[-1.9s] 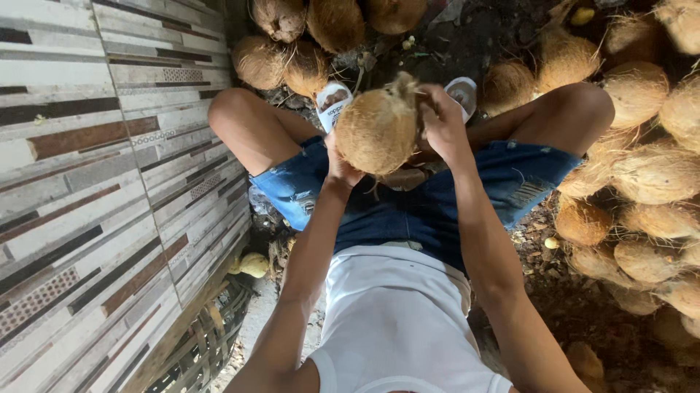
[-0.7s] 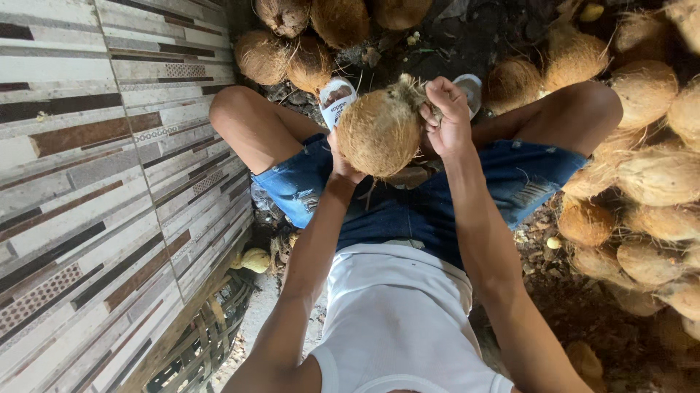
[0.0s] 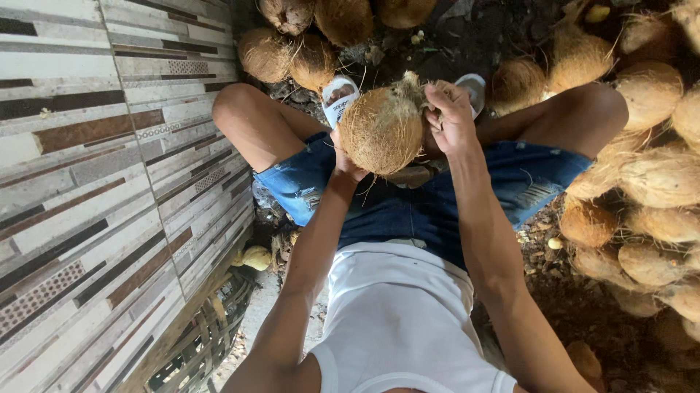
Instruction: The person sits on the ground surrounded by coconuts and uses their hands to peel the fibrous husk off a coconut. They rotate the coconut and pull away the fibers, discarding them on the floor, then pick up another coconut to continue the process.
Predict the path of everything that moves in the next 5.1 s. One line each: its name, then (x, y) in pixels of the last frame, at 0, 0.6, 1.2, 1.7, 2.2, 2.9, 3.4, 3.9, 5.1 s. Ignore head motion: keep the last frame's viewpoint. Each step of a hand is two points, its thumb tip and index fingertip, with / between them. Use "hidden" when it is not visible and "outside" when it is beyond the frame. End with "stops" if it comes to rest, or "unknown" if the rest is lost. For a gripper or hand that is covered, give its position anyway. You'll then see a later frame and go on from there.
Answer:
clump of coconut husk fibers: (435, 111) (462, 80) (446, 91) (442, 97) (437, 108) (437, 97) (434, 106) (435, 93) (431, 121)
right hand: (427, 88)/(431, 103) (439, 79)/(444, 79) (421, 87)/(427, 103) (413, 87)/(426, 101) (415, 96)/(423, 106) (413, 90)/(438, 114) (435, 76)/(435, 99) (415, 88)/(429, 116) (422, 98)/(433, 119)

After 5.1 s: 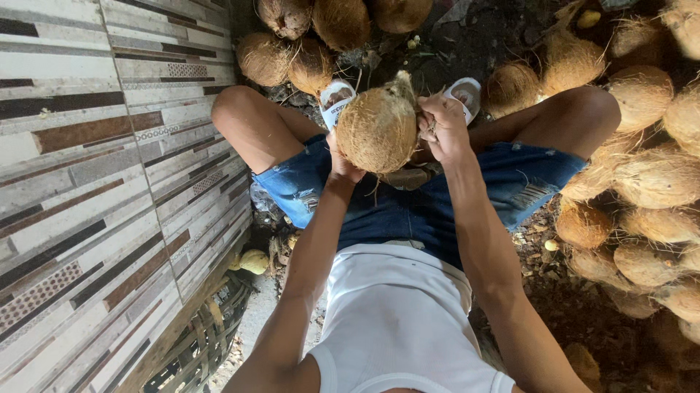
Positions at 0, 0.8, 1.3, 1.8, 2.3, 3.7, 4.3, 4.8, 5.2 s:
brown hairy coconut: (376, 130) (377, 131) (376, 130) (363, 119) (380, 130) stops
clump of coconut husk fibers: (427, 123) (430, 119) (426, 126) (431, 129) (431, 104) (435, 114) (426, 109) stops
right hand: (418, 101)/(429, 122) (436, 99)/(438, 114) (422, 100)/(426, 117) (437, 103)/(427, 110) (409, 90)/(423, 112) (422, 103)/(422, 106) (404, 95)/(409, 85) (411, 96)/(413, 86) (410, 95)/(407, 85)

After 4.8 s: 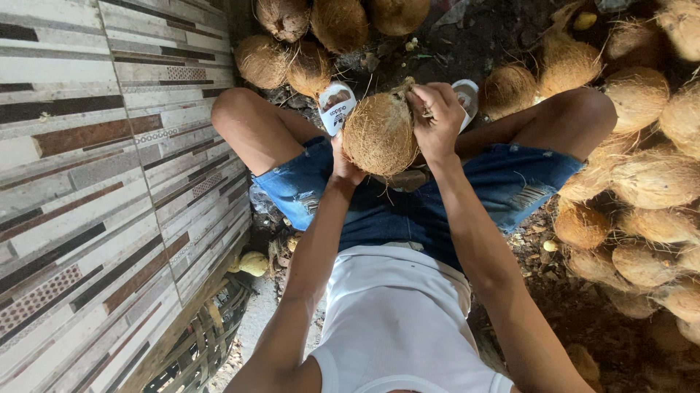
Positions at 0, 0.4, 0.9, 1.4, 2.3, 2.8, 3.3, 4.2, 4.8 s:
clump of coconut husk fibers: (427, 115) (424, 112) (437, 115) (437, 103) (438, 96) (434, 122) (437, 118) (442, 116) (445, 108)
left hand: (336, 121)/(366, 114) (334, 122)/(364, 115) (339, 123)/(367, 116) (341, 124)/(370, 118) (339, 132)/(361, 118) (326, 135)/(363, 113) (335, 132)/(361, 118) (333, 118)/(369, 112) (337, 123)/(374, 116)
right hand: (412, 98)/(414, 88) (411, 97)/(408, 87) (427, 90)/(423, 102) (414, 101)/(417, 98) (420, 91)/(423, 99) (459, 89)/(450, 98) (435, 89)/(428, 83) (428, 87)/(424, 104) (424, 98)/(426, 102)

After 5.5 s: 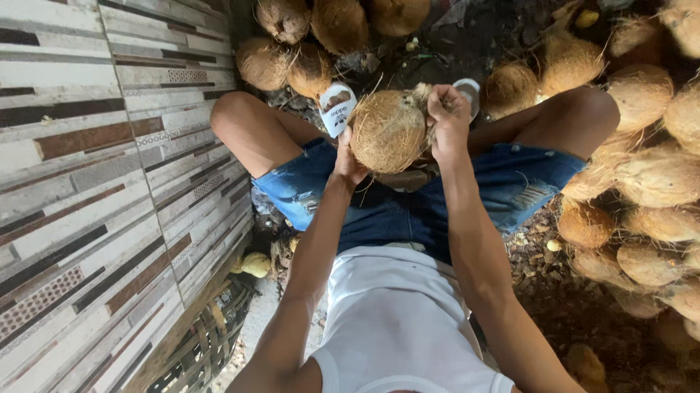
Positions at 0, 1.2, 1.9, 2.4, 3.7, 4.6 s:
clump of coconut husk fibers: (436, 118) (432, 103) (439, 104) (432, 110) (435, 108) (431, 113)
left hand: (346, 117)/(376, 114) (341, 125)/(369, 116) (347, 120)/(374, 115) (335, 126)/(369, 115) stops
right hand: (432, 91)/(427, 101) (416, 86)/(415, 93) (416, 97)/(421, 111) (441, 80)/(435, 98) (439, 81)/(438, 93) (428, 80)/(425, 95)

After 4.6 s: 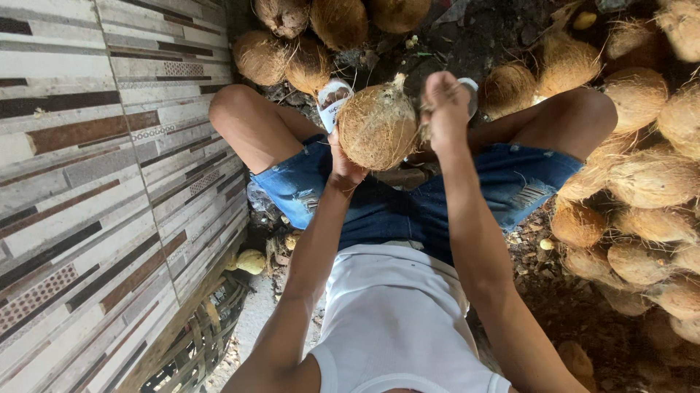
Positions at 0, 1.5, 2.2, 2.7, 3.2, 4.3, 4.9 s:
clump of coconut husk fibers: (431, 114) (433, 39) outside hidden hidden hidden hidden
left hand: (335, 129)/(364, 112) (338, 118)/(366, 111) (343, 120)/(370, 114) (342, 122)/(363, 115) (338, 124)/(367, 117) (352, 123)/(366, 113) (350, 125)/(361, 114)
right hand: (429, 81)/(426, 95) (416, 40)/(434, 29) outside outside (432, 78)/(408, 77) (421, 105)/(434, 94) (418, 109)/(425, 108)

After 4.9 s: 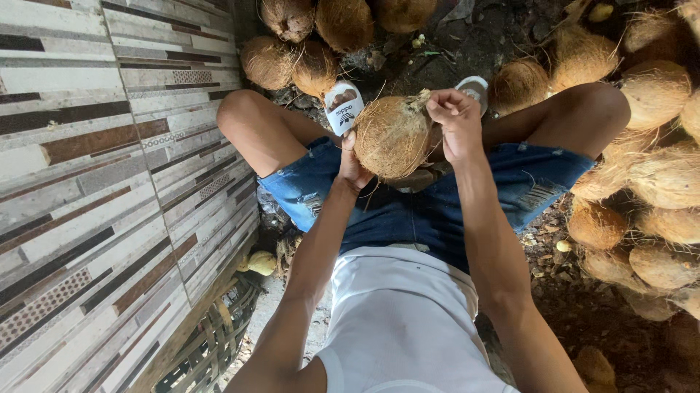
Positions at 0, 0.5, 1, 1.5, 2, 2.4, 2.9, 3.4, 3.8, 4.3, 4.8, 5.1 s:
left hand: (356, 126)/(367, 114) (356, 126)/(369, 116) (350, 126)/(379, 120) (353, 124)/(376, 115) (349, 121)/(373, 112) (359, 123)/(378, 117) (348, 123)/(374, 114) (348, 127)/(370, 113) (349, 125)/(372, 113) (351, 125)/(383, 119) stops
right hand: (424, 109)/(430, 107) (422, 104)/(429, 103) (424, 104)/(429, 104) (422, 98)/(425, 104) (431, 93)/(434, 92) (414, 95)/(432, 120) (430, 107)/(442, 124) (430, 95)/(428, 91) (417, 95)/(423, 102) (441, 87)/(435, 96) (431, 93)/(431, 92) (426, 91)/(429, 92)

